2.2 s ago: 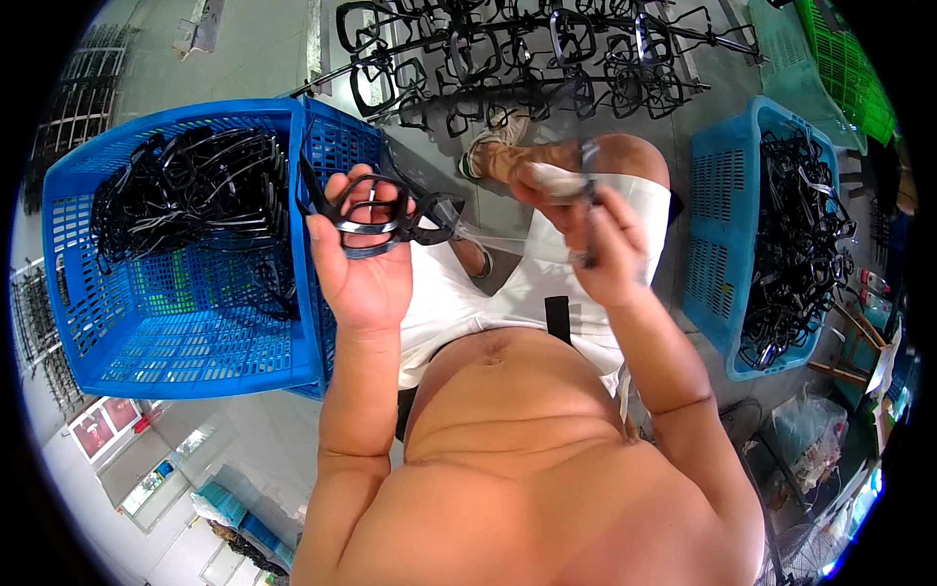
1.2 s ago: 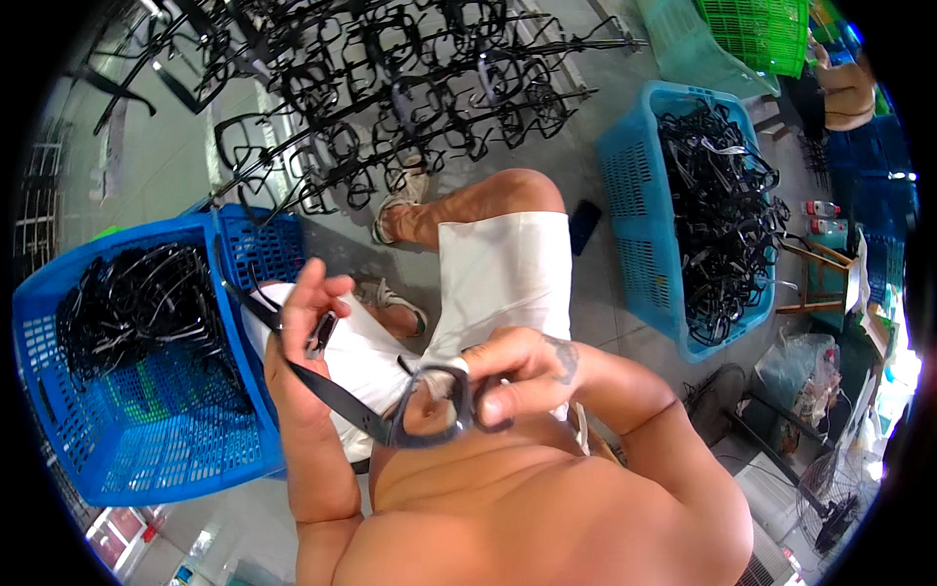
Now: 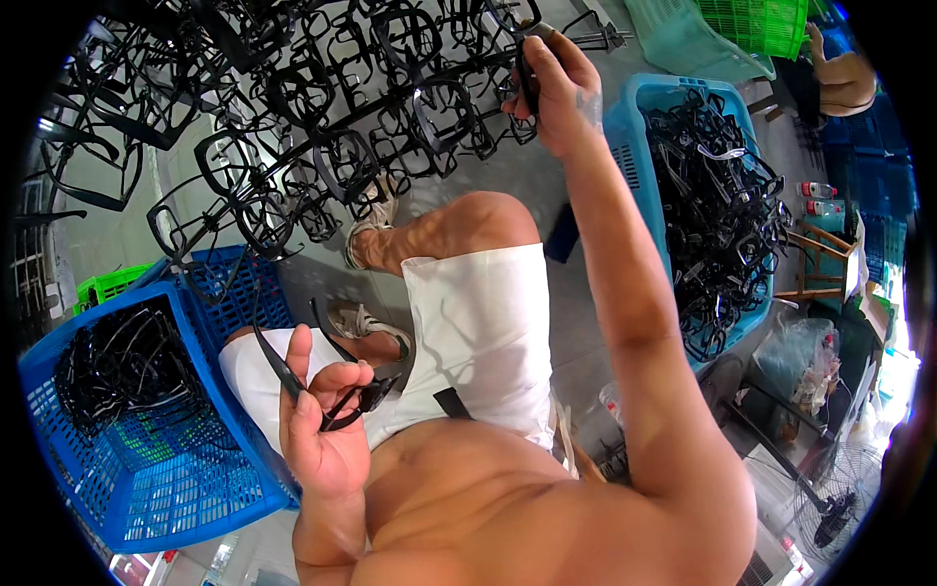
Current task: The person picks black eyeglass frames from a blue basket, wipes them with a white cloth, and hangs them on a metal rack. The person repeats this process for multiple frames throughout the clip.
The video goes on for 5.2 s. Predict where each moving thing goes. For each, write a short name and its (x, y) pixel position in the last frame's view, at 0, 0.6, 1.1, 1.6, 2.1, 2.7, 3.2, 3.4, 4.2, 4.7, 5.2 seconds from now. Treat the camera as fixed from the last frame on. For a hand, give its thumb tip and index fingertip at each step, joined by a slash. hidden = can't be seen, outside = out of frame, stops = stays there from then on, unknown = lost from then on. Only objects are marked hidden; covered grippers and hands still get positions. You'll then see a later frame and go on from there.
black eyeglass frame: (518, 56) (530, 76) (530, 76) (530, 76) hidden hidden hidden hidden hidden hidden hidden
black eyeglass frame: (346, 398) (616, 241) (608, 56) (593, 54) (620, 49) hidden hidden hidden hidden hidden hidden
bunch of black eyeglass frames: hidden hidden hidden hidden (177, 394) (168, 363) (189, 481) (191, 495) (187, 560) (186, 510) (183, 484)
black eyeglass frame: hidden hidden hidden hidden hidden hidden hidden hidden hidden (270, 496) (182, 216)
left hand: (294, 394)/(302, 331) (391, 160)/(422, 143) (394, 51)/(407, 65) (401, 48)/(415, 69) (465, 160)/(436, 147) (209, 340)/(173, 349) (190, 511)/(180, 436) (192, 524)/(182, 432) outside/(172, 515) (181, 533)/(170, 462) (166, 499)/(166, 447)
right hand: (529, 44)/(519, 36) (611, 276)/(595, 203) (620, 40)/(602, 30) (603, 27)/(590, 19) (648, 11)/(603, 20) (609, 154)/(582, 133) (251, 457)/(222, 444) (254, 471)/(230, 464) (211, 492)/(188, 468) (275, 511)/(275, 494) (185, 233)/(193, 204)

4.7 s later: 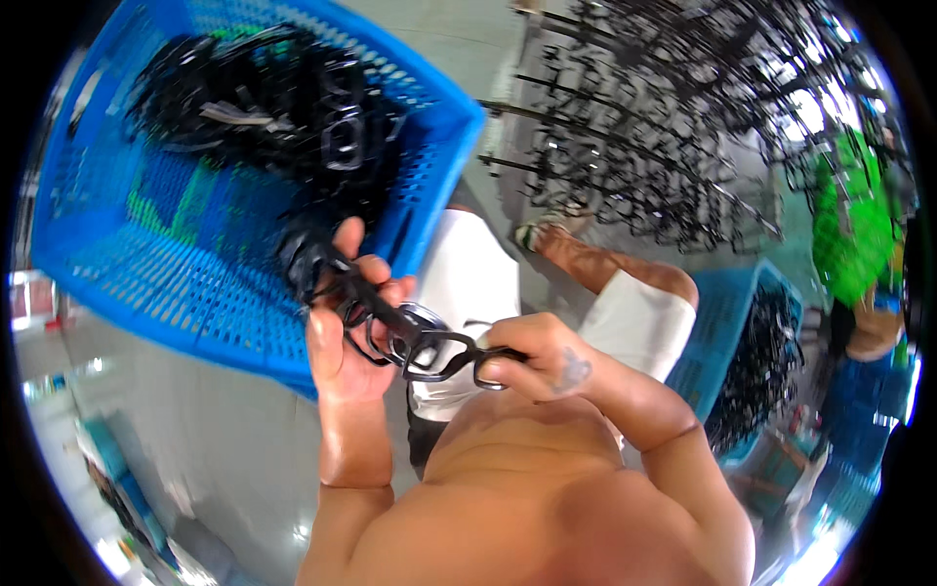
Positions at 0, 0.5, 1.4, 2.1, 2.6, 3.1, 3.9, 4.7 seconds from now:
bunch of black eyeglass frames: (359, 300) (404, 266) (465, 224) (464, 242) (488, 245) (515, 236) (451, 275) hidden
black eyeglass frame: (466, 359) (587, 105) (568, 128) (568, 128) (568, 128) (568, 128) hidden hidden
left hand: (297, 325)/(356, 233) (335, 262)/(395, 214) (489, 262)/(445, 190) (396, 212)/(452, 191) (486, 257)/(473, 208) (532, 272)/(476, 171) (464, 320)/(480, 264) (253, 81)/(229, 82)
right hand: (490, 374)/(488, 357) (587, 117)/(585, 106) (578, 126)/(602, 110) (636, 154)/(646, 137) (636, 138)/(633, 131) (620, 188)/(639, 159) (580, 411)/(567, 383) (435, 283)/(424, 269)

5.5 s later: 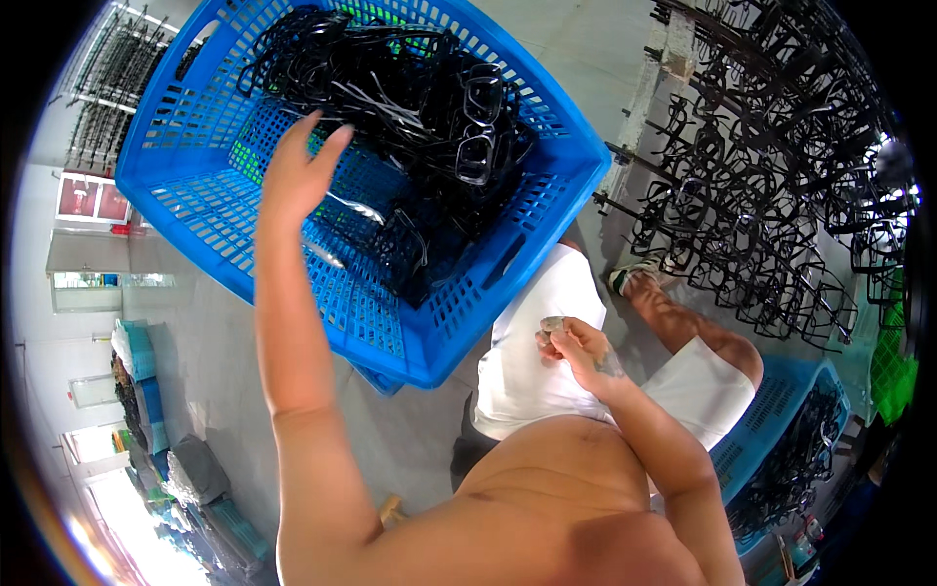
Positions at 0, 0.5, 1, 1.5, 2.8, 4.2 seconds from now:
black eyeglass frame with clear temples: hidden (389, 65) (368, 266) hidden hidden hidden
black eyeglass frame: hidden hidden hidden hidden (494, 271) (786, 289)
black eyeglass frame: hidden hidden hidden (384, 39) (465, 249) (633, 314)
left hand: (346, 131)/(312, 114) (380, 36)/(384, 41) (351, 133)/(330, 113) (392, 45)/(372, 41) (361, 207)/(445, 186) (577, 257)/(653, 283)
right hand: (557, 332)/(544, 332) (562, 346)/(550, 344) (555, 344)/(546, 351) (560, 342)/(556, 336) (595, 314)/(614, 281) (782, 303)/(797, 284)

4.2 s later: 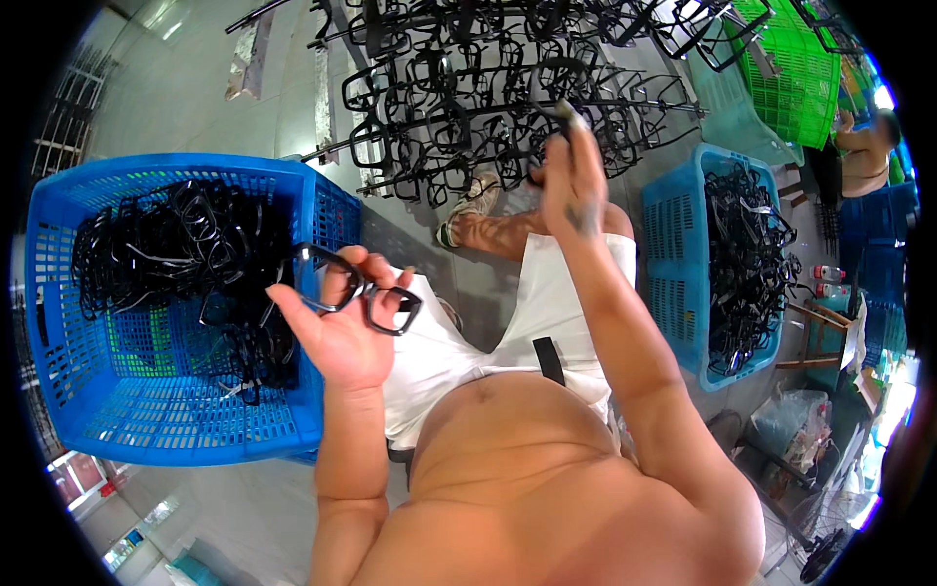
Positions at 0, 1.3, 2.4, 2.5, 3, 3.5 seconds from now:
black eyeglass frame: (556, 129) (459, 138) hidden hidden hidden hidden
black eyeglass frame: (359, 293) (452, 295) (637, 117) (640, 111) (610, 98) (609, 114)
bunch of black eyeglass frames: hidden hidden hidden hidden (178, 237) (127, 289)
left hand: (271, 291)/(356, 254) (397, 256)/(426, 216) (161, 339)/(148, 347) (171, 275)/(157, 274) (181, 202)/(185, 200) (99, 296)/(108, 265)
right hand: (555, 145)/(561, 114) (488, 264)/(482, 243) (645, 126)/(643, 111) (636, 122)/(636, 105) (623, 122)/(612, 112) (622, 110)/(610, 105)

